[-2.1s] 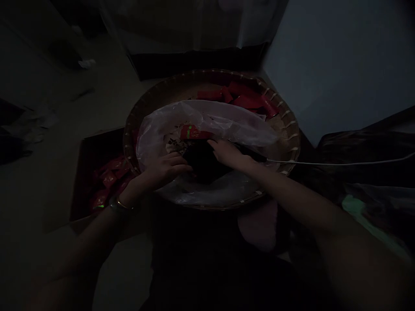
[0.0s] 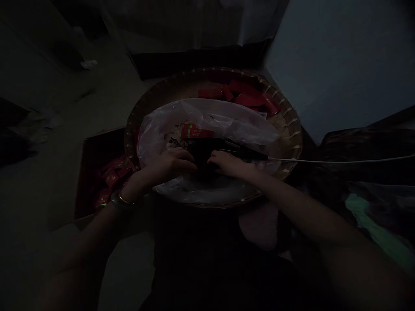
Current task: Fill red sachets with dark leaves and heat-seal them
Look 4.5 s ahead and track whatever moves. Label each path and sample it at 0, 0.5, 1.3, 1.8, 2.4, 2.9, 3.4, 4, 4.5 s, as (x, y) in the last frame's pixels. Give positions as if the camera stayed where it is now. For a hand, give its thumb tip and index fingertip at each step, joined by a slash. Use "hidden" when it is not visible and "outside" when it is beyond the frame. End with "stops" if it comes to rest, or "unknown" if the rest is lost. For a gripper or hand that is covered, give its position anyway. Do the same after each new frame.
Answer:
red foil sachet: hidden hidden (194, 158) (194, 157) (206, 162) (209, 160) (208, 157) (209, 161) (211, 161)
left hand: (193, 169)/(197, 170) (193, 167)/(197, 166) (191, 167)/(197, 169) (195, 162)/(198, 146) (210, 168)/(210, 161) (209, 177)/(209, 170) (205, 176)/(207, 169) (207, 180)/(210, 174) (208, 182)/(212, 176)
right hand: (217, 170)/(208, 165) (216, 166)/(212, 170) (199, 157)/(187, 155) (205, 154)/(201, 153) (205, 150)/(207, 151) (210, 140)/(210, 146) (235, 158)/(232, 146) (230, 158)/(225, 146) (228, 161)/(223, 149)

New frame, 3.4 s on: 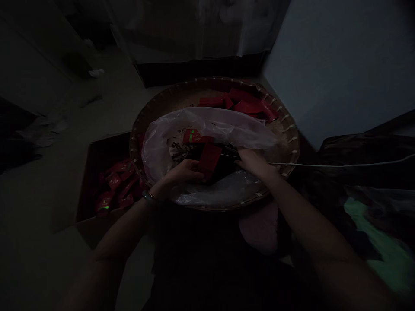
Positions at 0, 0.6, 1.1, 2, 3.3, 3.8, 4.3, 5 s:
red foil sachet: (209, 162) (210, 165) (212, 165) (214, 167) (212, 170) (211, 164) (110, 118) hidden
left hand: (207, 179)/(208, 173) (208, 184)/(211, 178) (209, 185)/(213, 180) (210, 186)/(212, 184) (209, 187)/(213, 183) (207, 182)/(208, 179) (152, 137)/(158, 132) (196, 140)/(197, 141)
right hand: (235, 162)/(232, 151) (230, 162)/(226, 151) (228, 166)/(224, 153) (231, 157)/(229, 150) (227, 161)/(224, 153) (233, 155)/(230, 147) (232, 163)/(230, 154) (234, 160)/(234, 147)

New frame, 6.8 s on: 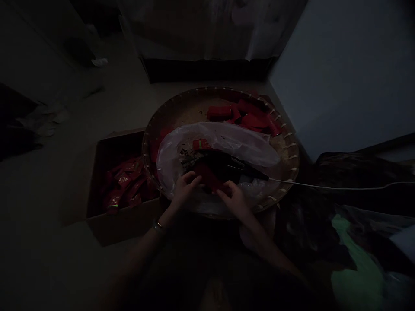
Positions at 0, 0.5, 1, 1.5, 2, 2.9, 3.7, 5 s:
red foil sachet: (210, 178) (211, 186) (218, 185) (209, 179) (214, 189) (214, 185) (217, 181) (217, 185)
left hand: (203, 177)/(202, 176) (207, 184)/(209, 180) (211, 185)/(211, 180) (207, 179)/(204, 173) (215, 188)/(214, 182) (215, 187)/(215, 182) (218, 177)/(218, 173) (213, 192)/(216, 177)
right hand: (216, 189)/(219, 189) (215, 182)/(207, 171) (228, 179)/(224, 178) (214, 192)/(216, 179) (221, 184)/(214, 172) (222, 186)/(218, 172) (223, 173)/(220, 175) (217, 184)/(211, 182)

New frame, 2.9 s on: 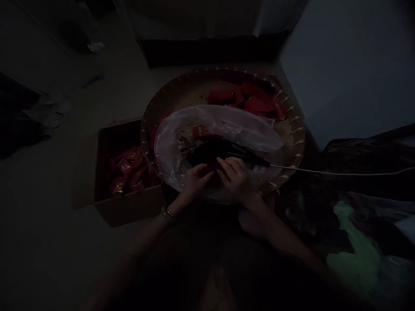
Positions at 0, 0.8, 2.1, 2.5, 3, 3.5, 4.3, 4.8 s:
red foil sachet: (212, 171) (216, 167) (215, 171) (213, 173) (190, 164) (183, 161) (187, 163) (190, 160)
left hand: (213, 173)/(213, 168) (217, 164)/(217, 160) (212, 178)/(214, 163) (211, 178)/(215, 167) (196, 168)/(192, 158) (187, 165)/(183, 157) (191, 165)/(187, 156) (195, 163)/(191, 153)
right hand: (220, 171)/(216, 158) (222, 159)/(218, 161) (216, 170)/(210, 168) (213, 173)/(209, 176) (205, 151)/(200, 147) (195, 174)/(192, 171) (205, 180)/(196, 172) (217, 155)/(211, 143)

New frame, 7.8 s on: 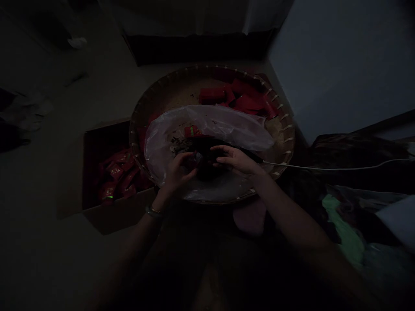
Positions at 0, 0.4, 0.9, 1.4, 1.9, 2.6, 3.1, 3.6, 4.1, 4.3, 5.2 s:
right hand: (217, 160)/(213, 149) (223, 151)/(218, 147) (225, 152)/(216, 148) (220, 164)/(206, 154) (215, 161)/(201, 152) (208, 158)/(205, 155) (206, 157)/(204, 150) (205, 152)/(202, 151) (201, 158)/(198, 157) (203, 159)/(199, 159) (199, 167)/(198, 156)

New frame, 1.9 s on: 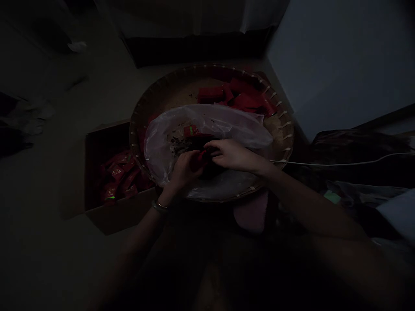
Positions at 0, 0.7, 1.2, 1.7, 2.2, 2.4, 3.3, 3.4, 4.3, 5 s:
left hand: (201, 167)/(199, 152) (200, 168)/(199, 153) (200, 167)/(199, 152) (200, 167)/(199, 153) (201, 167)/(199, 152) (200, 167)/(198, 152) (200, 168)/(198, 152) (200, 168)/(198, 152) (204, 168)/(204, 164) (199, 163)/(200, 161)
right hand: (214, 160)/(200, 150) (207, 157)/(204, 154) (205, 156)/(203, 149) (204, 151)/(201, 149) (200, 156)/(197, 156) (202, 157)/(198, 158) (199, 166)/(197, 154) (199, 165)/(196, 155) (203, 157)/(201, 156) (207, 148)/(206, 140)

